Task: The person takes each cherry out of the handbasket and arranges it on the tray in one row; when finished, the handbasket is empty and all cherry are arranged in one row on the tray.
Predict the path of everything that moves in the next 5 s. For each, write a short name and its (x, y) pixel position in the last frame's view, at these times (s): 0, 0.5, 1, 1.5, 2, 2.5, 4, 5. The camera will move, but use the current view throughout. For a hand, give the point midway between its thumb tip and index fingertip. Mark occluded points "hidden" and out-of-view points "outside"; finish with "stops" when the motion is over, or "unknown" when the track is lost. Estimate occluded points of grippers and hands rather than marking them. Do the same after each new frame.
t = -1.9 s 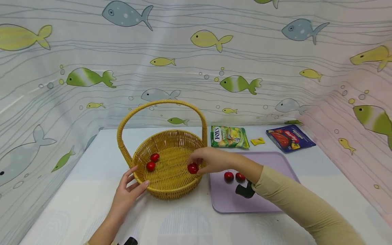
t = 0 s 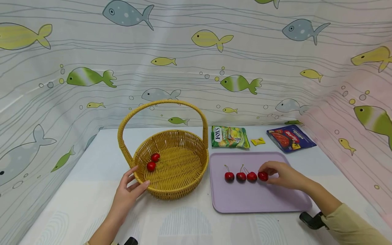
right hand: (260, 179) (260, 179) (261, 178) (258, 167) (241, 161) (221, 160) (163, 156) (155, 158)

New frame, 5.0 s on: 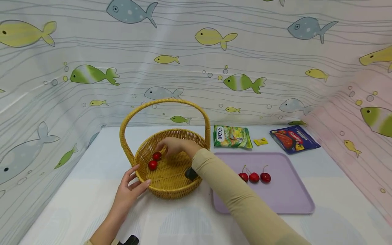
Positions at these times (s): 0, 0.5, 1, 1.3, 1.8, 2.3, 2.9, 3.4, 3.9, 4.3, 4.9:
red cherry: (157, 157) (157, 158) (164, 167) (166, 167) (178, 157) (208, 162) (251, 164) (273, 172) (281, 176) (279, 178) (278, 179)
right hand: (156, 156) (155, 158) (160, 169) (162, 169) (174, 160) (204, 167) (244, 169) (265, 175) (274, 180) (272, 183) (274, 180)

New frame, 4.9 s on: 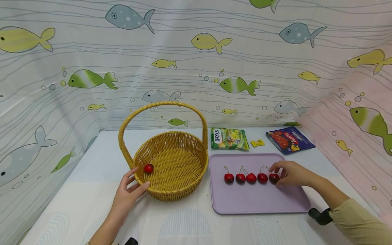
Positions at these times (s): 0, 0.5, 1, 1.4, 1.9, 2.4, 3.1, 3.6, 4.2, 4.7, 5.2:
red cherry: (148, 169) (148, 169) (148, 169) (148, 169) (148, 169) (148, 169) (148, 169) (149, 168) (156, 184) (158, 186) (163, 170)
right hand: (270, 179) (260, 164) (231, 157) (210, 156) (187, 158) (163, 162) (151, 159) (148, 171) (154, 183) (155, 190) (160, 174)

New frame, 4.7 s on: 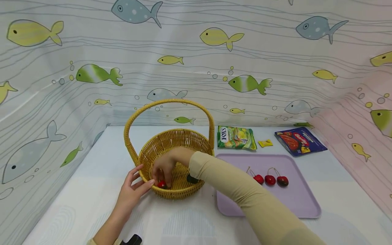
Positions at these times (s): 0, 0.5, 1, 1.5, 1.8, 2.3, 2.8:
red cherry: (162, 184) (167, 168) (194, 157) (235, 163) (254, 168) (283, 177) hidden
right hand: (159, 187) (164, 171) (191, 160) (231, 168) (250, 172) (280, 180) unknown

